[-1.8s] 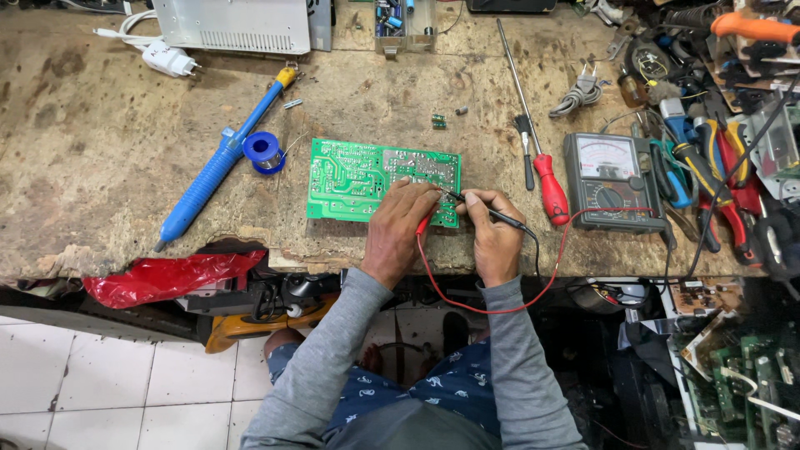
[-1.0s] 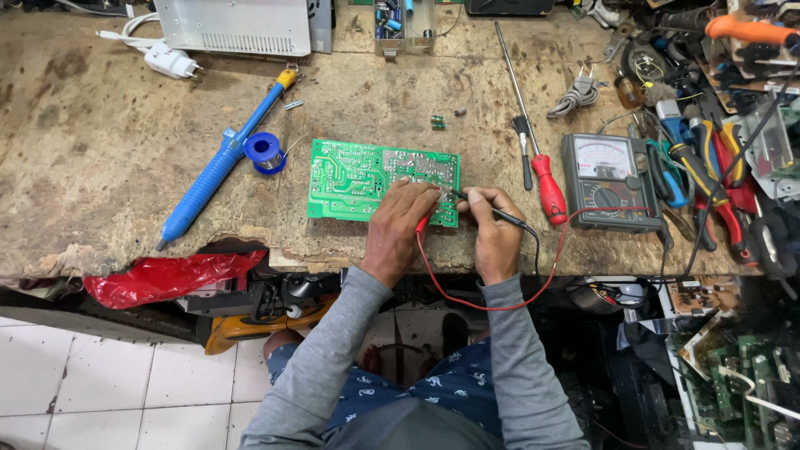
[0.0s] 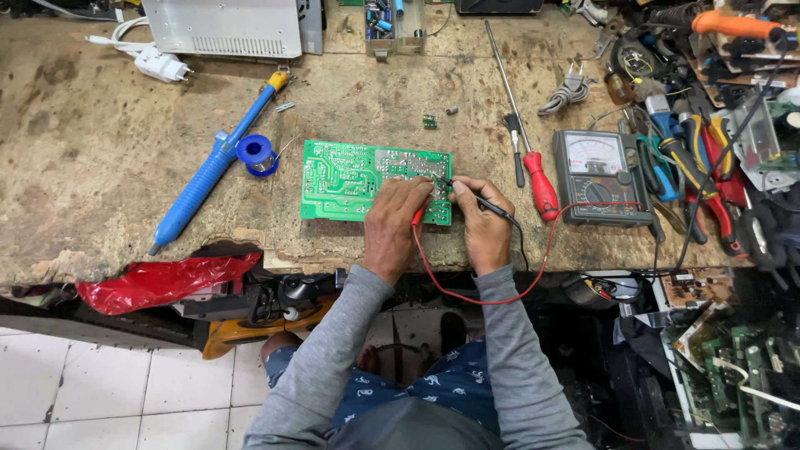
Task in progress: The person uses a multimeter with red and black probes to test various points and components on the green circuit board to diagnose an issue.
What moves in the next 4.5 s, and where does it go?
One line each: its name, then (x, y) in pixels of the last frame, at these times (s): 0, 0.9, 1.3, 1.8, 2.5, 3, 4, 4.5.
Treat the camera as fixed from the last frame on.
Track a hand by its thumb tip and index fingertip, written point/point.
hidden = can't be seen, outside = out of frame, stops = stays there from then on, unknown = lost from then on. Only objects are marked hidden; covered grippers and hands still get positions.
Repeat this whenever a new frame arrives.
red multimeter probe: (421, 210) (416, 199) (417, 199) (419, 197) (417, 201) (416, 201) (405, 201) (406, 198)
black multimeter probe: (480, 200) (477, 202) (478, 203) (478, 204) (478, 200) (479, 201) (466, 202) (463, 203)
left hand: (434, 197)/(436, 189) (432, 189)/(430, 181) (432, 188)/(430, 181) (433, 187)/(431, 181) (433, 190)/(431, 184) (433, 191)/(432, 184) (419, 190)/(417, 183) (421, 186)/(419, 182)
right hand: (455, 184)/(453, 177) (457, 189)/(454, 181) (457, 188)/(454, 180) (456, 190)/(453, 181) (453, 186)/(453, 178) (453, 186)/(453, 178) (445, 191)/(446, 183) (441, 192)/(442, 185)

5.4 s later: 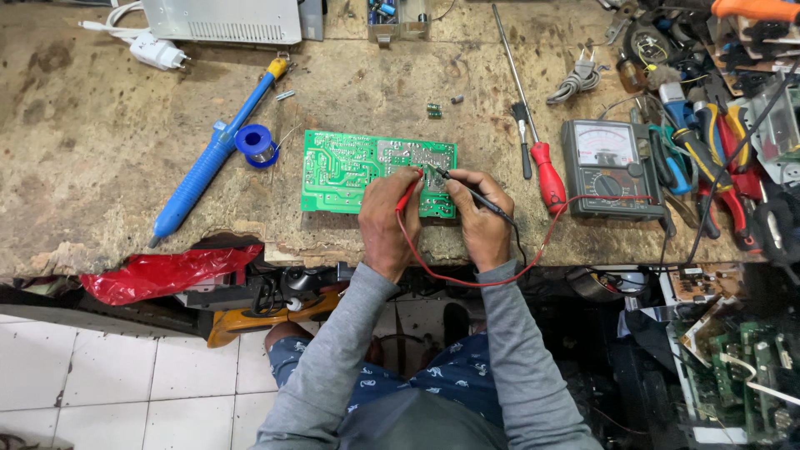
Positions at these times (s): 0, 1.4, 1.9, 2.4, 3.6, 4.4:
red multimeter probe: (408, 194) (410, 189) (411, 190) (412, 190) (311, 191) (301, 199)
black multimeter probe: (474, 193) (473, 193) (473, 194) (473, 194) (489, 204) (491, 193)
left hand: (423, 182)/(422, 175) (423, 179)/(421, 173) (424, 179)/(422, 174) (424, 178)/(422, 173) (316, 177)/(319, 165) (324, 184)/(306, 167)
right hand: (450, 181)/(451, 173) (447, 181)/(447, 173) (447, 181)/(448, 172) (446, 181)/(446, 172) (466, 182)/(463, 168) (457, 191)/(479, 163)

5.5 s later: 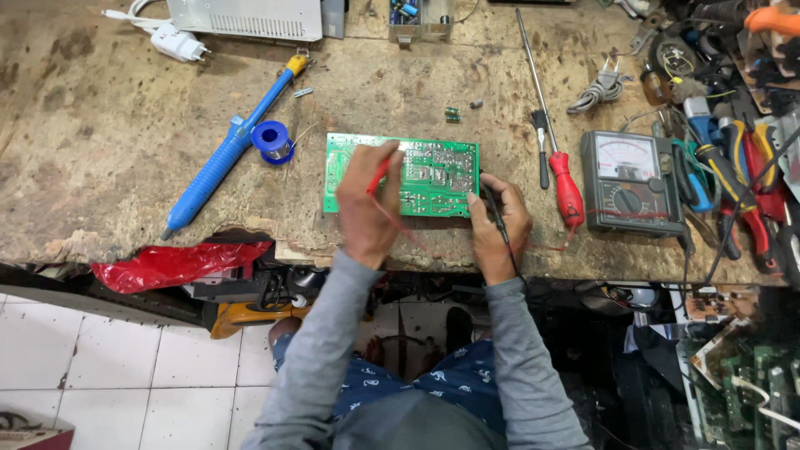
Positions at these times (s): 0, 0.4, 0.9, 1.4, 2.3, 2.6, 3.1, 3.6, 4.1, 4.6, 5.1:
red multimeter probe: (379, 174) (415, 187) (418, 183) (426, 182) (428, 186) (428, 186) (428, 188) (425, 188) (426, 187) (422, 190) (416, 189)
black multimeter probe: (495, 212) (494, 189) (479, 183) (478, 182) (502, 144) (487, 145) (488, 144) (494, 150) (487, 152) (486, 155) (474, 156)
left hand: (400, 155)/(403, 146) (436, 171)/(435, 161) (435, 170)/(432, 161) (438, 170)/(438, 159) (438, 172)/(439, 160) (438, 172)/(440, 161) (438, 171)/(439, 161) (436, 173)/(436, 161) (436, 171)/(435, 159) (433, 172)/(432, 158) (426, 170)/(423, 159)
right hand: (473, 196)/(483, 180) (470, 171)/(470, 160) (464, 170)/(466, 161) (462, 171)/(464, 164) (479, 137)/(473, 137) (467, 138)/(462, 142) (465, 138)/(460, 142) (477, 141)/(470, 145) (470, 145)/(466, 148) (467, 145)/(462, 144) (458, 151)/(452, 148)

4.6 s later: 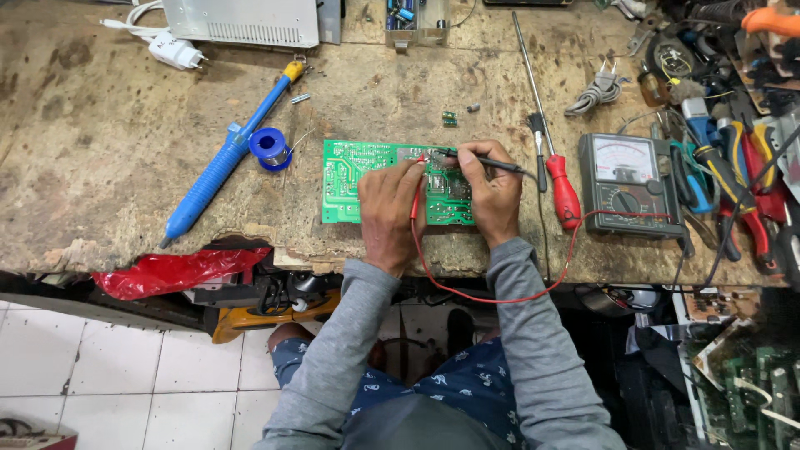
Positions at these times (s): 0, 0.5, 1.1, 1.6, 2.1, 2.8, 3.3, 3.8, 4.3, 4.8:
red multimeter probe: (416, 196) (411, 196) (413, 193) (413, 194) (413, 194) (413, 194) (413, 193) (412, 194) (309, 226) (323, 224)
black multimeter probe: (480, 160) (468, 162) (468, 162) (459, 162) (460, 160) (466, 162) (465, 162) (457, 165) (474, 155) (499, 171)
left hand: (427, 178)/(426, 164) (420, 177)/(417, 166) (421, 175)/(417, 165) (420, 175)/(417, 165) (421, 175)/(418, 165) (421, 176)/(417, 166) (421, 175)/(417, 165) (420, 177)/(417, 166) (311, 201)/(322, 191) (335, 208)/(334, 196)
right hand: (461, 151)/(456, 150) (452, 157)/(446, 154) (450, 156)/(444, 154) (441, 156)/(437, 152) (441, 155)/(438, 151) (451, 154)/(445, 152) (451, 154)/(445, 153) (440, 159)/(436, 154) (459, 153)/(456, 137) (464, 161)/(483, 138)

